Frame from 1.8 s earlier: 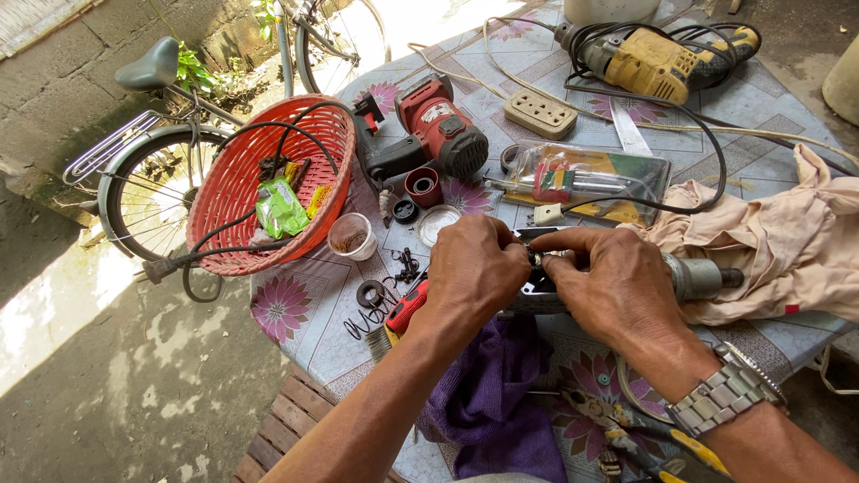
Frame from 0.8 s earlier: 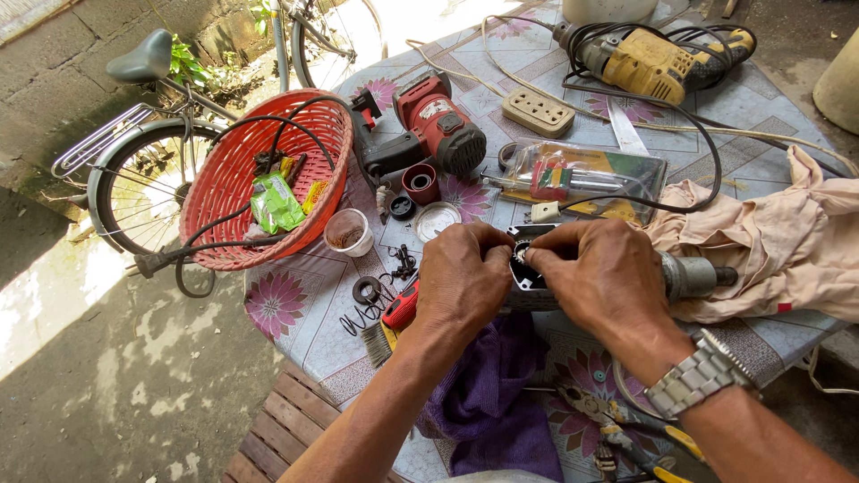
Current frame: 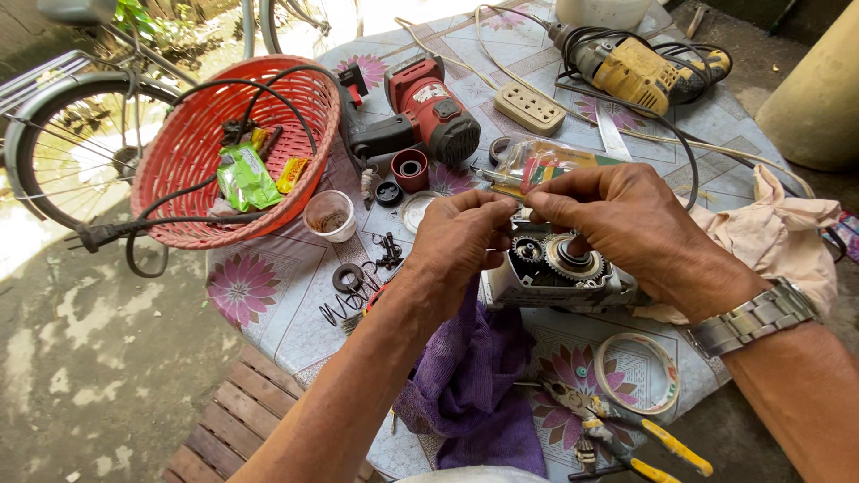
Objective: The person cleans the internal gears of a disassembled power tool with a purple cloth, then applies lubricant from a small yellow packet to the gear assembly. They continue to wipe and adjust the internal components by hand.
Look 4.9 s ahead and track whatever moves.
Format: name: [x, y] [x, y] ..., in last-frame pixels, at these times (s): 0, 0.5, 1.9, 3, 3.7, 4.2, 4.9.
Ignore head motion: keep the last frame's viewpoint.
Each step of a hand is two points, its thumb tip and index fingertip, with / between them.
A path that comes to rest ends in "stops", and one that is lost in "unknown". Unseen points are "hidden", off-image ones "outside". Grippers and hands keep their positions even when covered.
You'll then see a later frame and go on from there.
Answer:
gray metal power tool gear housing: [570, 272] [540, 255] [519, 253] [522, 256] [532, 254] [529, 249] [532, 247]
left hand: [511, 203]/[515, 214] [483, 248]/[491, 254] [484, 259]/[494, 266] [485, 259]/[496, 268] [492, 256]/[502, 269] [488, 246]/[497, 260] [496, 231]/[499, 243]
right hand: [535, 200]/[531, 206] [508, 257]/[525, 232] [502, 251]/[514, 238] [506, 249]/[521, 240] [519, 243]/[531, 239] [518, 239]/[526, 227] [504, 231]/[518, 226]

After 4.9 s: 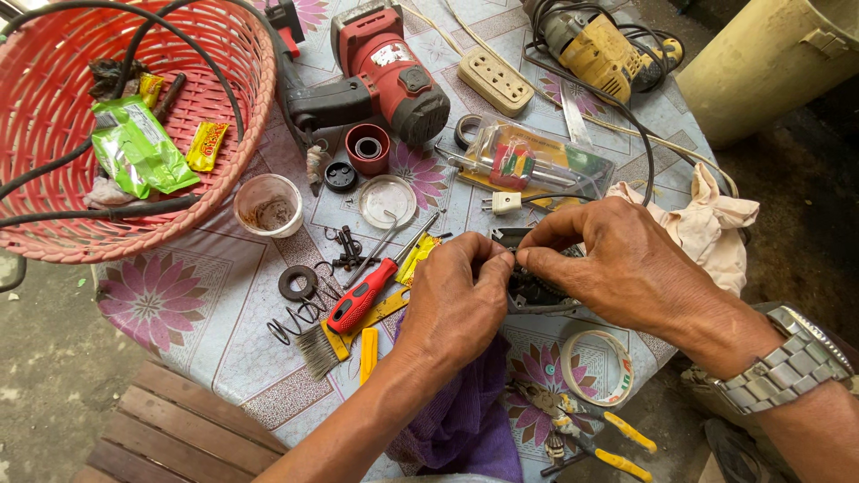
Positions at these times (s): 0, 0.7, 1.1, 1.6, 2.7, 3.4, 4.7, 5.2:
gray metal power tool gear housing: [548, 275] [553, 279] [557, 281] [561, 283] [573, 283] [546, 276] [540, 265] [550, 263]
left hand: [504, 253]/[500, 263] [518, 254]/[513, 258] [528, 269]/[514, 254] [504, 273]/[502, 265] [516, 271]/[517, 263] [471, 222]/[472, 232] [461, 227]/[459, 230] [468, 229]/[464, 233]
right hand: [521, 258]/[527, 246] [533, 254]/[545, 258] [540, 252]/[550, 259] [536, 271]/[550, 269] [535, 264]/[537, 261] [512, 288]/[529, 244] [510, 226]/[502, 214] [504, 224]/[501, 215]

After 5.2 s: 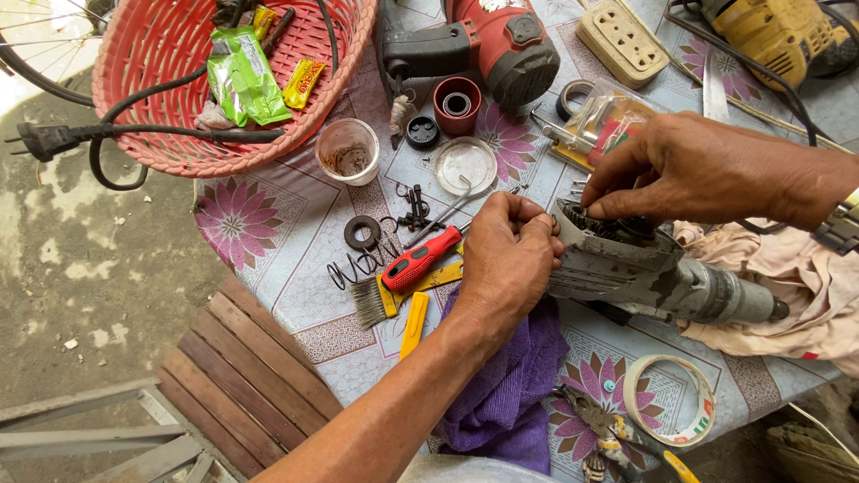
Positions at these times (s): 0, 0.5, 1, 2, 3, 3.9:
left hand: [546, 216]/[541, 219] [547, 221]/[541, 223] [544, 222]/[539, 223] [462, 187]/[453, 181] [453, 199]/[453, 191] [527, 298]/[524, 265]
right hand: [591, 218]/[590, 207] [588, 224]/[586, 221] [587, 222]/[583, 221] [583, 226]/[570, 219] [580, 219]/[569, 204] [586, 252]/[580, 196]

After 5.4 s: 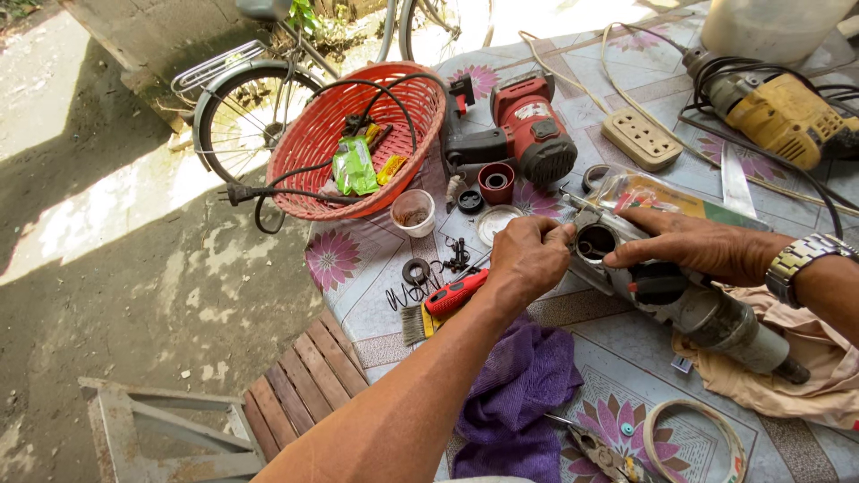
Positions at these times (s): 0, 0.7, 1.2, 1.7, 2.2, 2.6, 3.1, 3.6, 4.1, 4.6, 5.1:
gray metal power tool gear housing: [664, 288] [664, 289] [665, 291] [666, 293] [669, 289] [669, 288] [670, 289] [667, 292] [661, 291] [661, 294] [635, 323]
left hand: [573, 224]/[567, 234] [571, 231]/[570, 240] [568, 236]/[563, 242] [564, 241]/[560, 243] [570, 233]/[565, 239] [571, 233]/[565, 241] [571, 234]/[564, 241] [561, 241]/[559, 241] [538, 248]/[546, 240] [546, 258]/[550, 250] [553, 281]/[531, 317]
right hand: [597, 255]/[599, 236] [622, 241]/[604, 226] [623, 236]/[613, 224] [633, 217]/[605, 237] [629, 227]/[619, 226] [628, 226]/[622, 226] [632, 223]/[622, 223] [631, 224]/[624, 224] [633, 225]/[622, 225] [630, 226]/[623, 227] [585, 292]/[611, 253]

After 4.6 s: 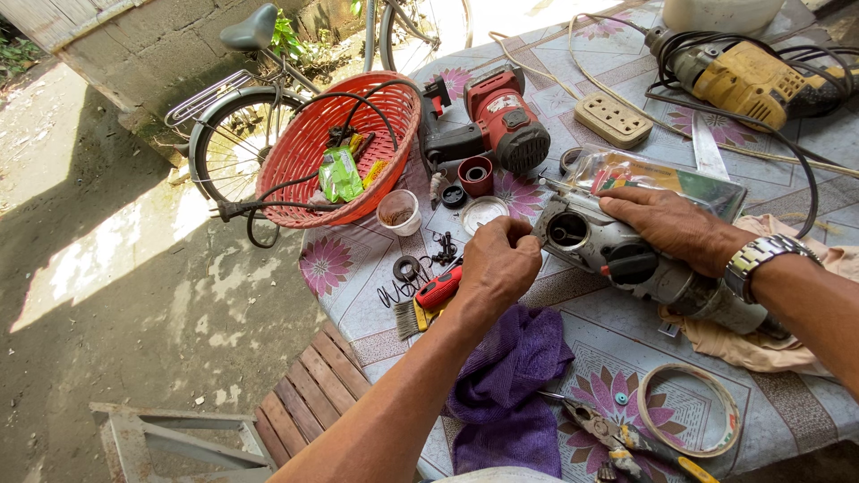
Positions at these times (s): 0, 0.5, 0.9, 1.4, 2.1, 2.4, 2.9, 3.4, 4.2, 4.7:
gray metal power tool gear housing: [642, 263] [615, 293] [616, 295] [610, 316] [604, 278] [614, 274] [618, 272] [614, 270] stops
left hand: [523, 240]/[529, 233] [531, 261]/[517, 299] [535, 295]/[525, 292] [523, 335]/[515, 313] [498, 287]/[506, 278] [548, 270]/[551, 221] [558, 265]/[563, 236] [555, 263]/[542, 228] stops
right hand: [602, 200]/[599, 203] [562, 268]/[588, 229] [564, 291]/[590, 241] [556, 329]/[576, 265] [555, 321]/[566, 221] [566, 312]/[590, 214] [560, 307]/[588, 216] [559, 298]/[586, 215] stops

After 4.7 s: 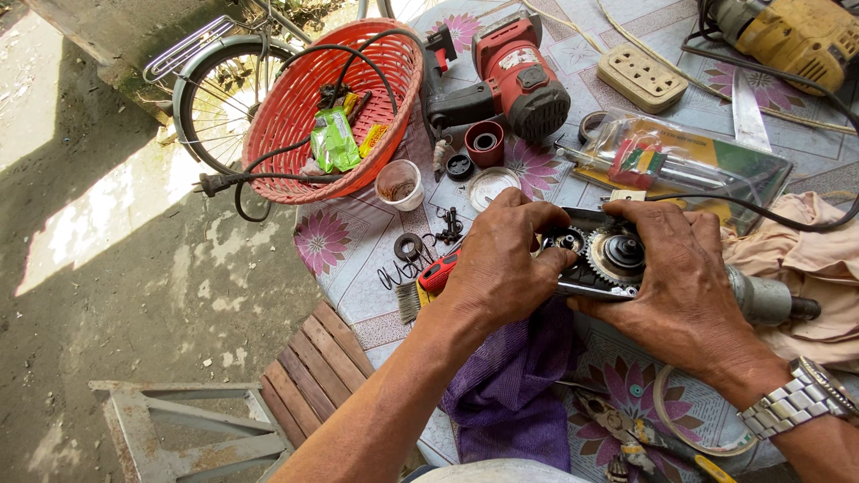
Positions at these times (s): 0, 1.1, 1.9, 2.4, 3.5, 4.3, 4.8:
gray metal power tool gear housing: [639, 267] [649, 265] [623, 248] [621, 242] [624, 237] [621, 234] [627, 247]
left hand: [570, 257]/[564, 224] [568, 260]/[545, 231] [560, 239]/[541, 224] [561, 233]/[544, 222] [565, 227]/[550, 222] [564, 216]/[545, 215] [566, 225]/[551, 221]
right hand: [579, 298]/[610, 208] [588, 313]/[597, 222] [589, 294]/[600, 220] [594, 297]/[608, 218] [596, 293]/[609, 218] [592, 283]/[604, 214] [615, 240]/[616, 216]

